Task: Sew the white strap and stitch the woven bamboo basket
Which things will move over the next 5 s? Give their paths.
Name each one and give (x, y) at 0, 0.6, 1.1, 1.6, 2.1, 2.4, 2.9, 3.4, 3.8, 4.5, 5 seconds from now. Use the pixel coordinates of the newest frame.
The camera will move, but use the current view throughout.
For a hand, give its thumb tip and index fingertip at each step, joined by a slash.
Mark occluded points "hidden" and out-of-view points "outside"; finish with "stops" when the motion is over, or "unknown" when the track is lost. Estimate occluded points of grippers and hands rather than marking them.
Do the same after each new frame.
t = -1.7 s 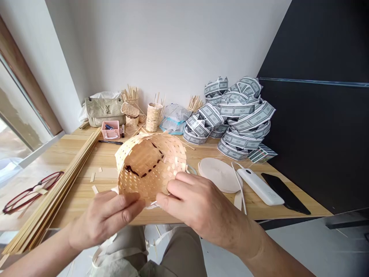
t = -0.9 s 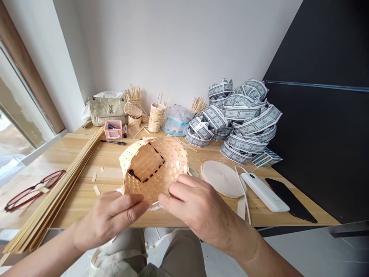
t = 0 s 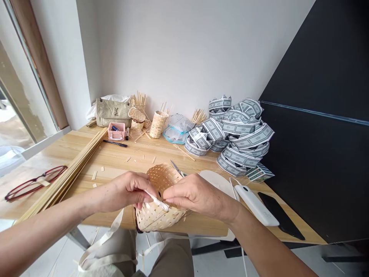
woven bamboo basket: (161, 196) (166, 190) (161, 181) (158, 172) (153, 166) (150, 160) (149, 156) (147, 154) (144, 152) (131, 148) (124, 145)
white fabric strap: (157, 202) (158, 212) (155, 198) (148, 190) (150, 192) (146, 183) (144, 180) (139, 176) (132, 176) (124, 175) (125, 170)
needle with dark thread: (184, 216) hidden hidden (145, 210) (151, 202) (152, 194) (150, 190) (137, 194) (151, 187) (166, 182) (162, 189)
left hand: (158, 198)/(160, 205) (154, 205)/(160, 215) (153, 194)/(156, 203) (152, 187)/(156, 193) (148, 187)/(154, 186) (140, 181)/(146, 176) (137, 180)/(146, 173) (134, 177)/(140, 171) (125, 176)/(134, 168) (118, 176)/(125, 167) (116, 174)/(125, 167)
right hand: (167, 199)/(171, 208) (164, 203)/(168, 217) (160, 192)/(150, 188) (154, 191)/(146, 186) (160, 182)/(144, 170) (177, 169)/(174, 169) (171, 178)/(169, 182) (160, 186)/(163, 167) (158, 183)/(155, 183) (197, 164)/(186, 170) unknown

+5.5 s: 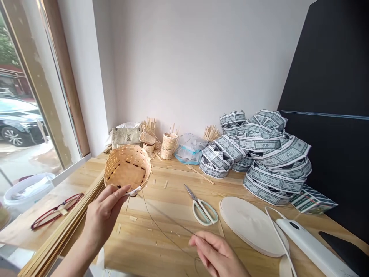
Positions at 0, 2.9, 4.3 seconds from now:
woven bamboo basket: (127, 169) (141, 187) (150, 183)
white fabric strap: (132, 192) (126, 187) (150, 198)
needle with dark thread: (168, 231) (179, 203) (151, 223)
left hand: (126, 194)/(131, 186) (126, 190)/(127, 191) (147, 203)/(150, 204)
right hand: (193, 239)/(186, 251) (190, 219)/(182, 216) (168, 219)/(152, 202)

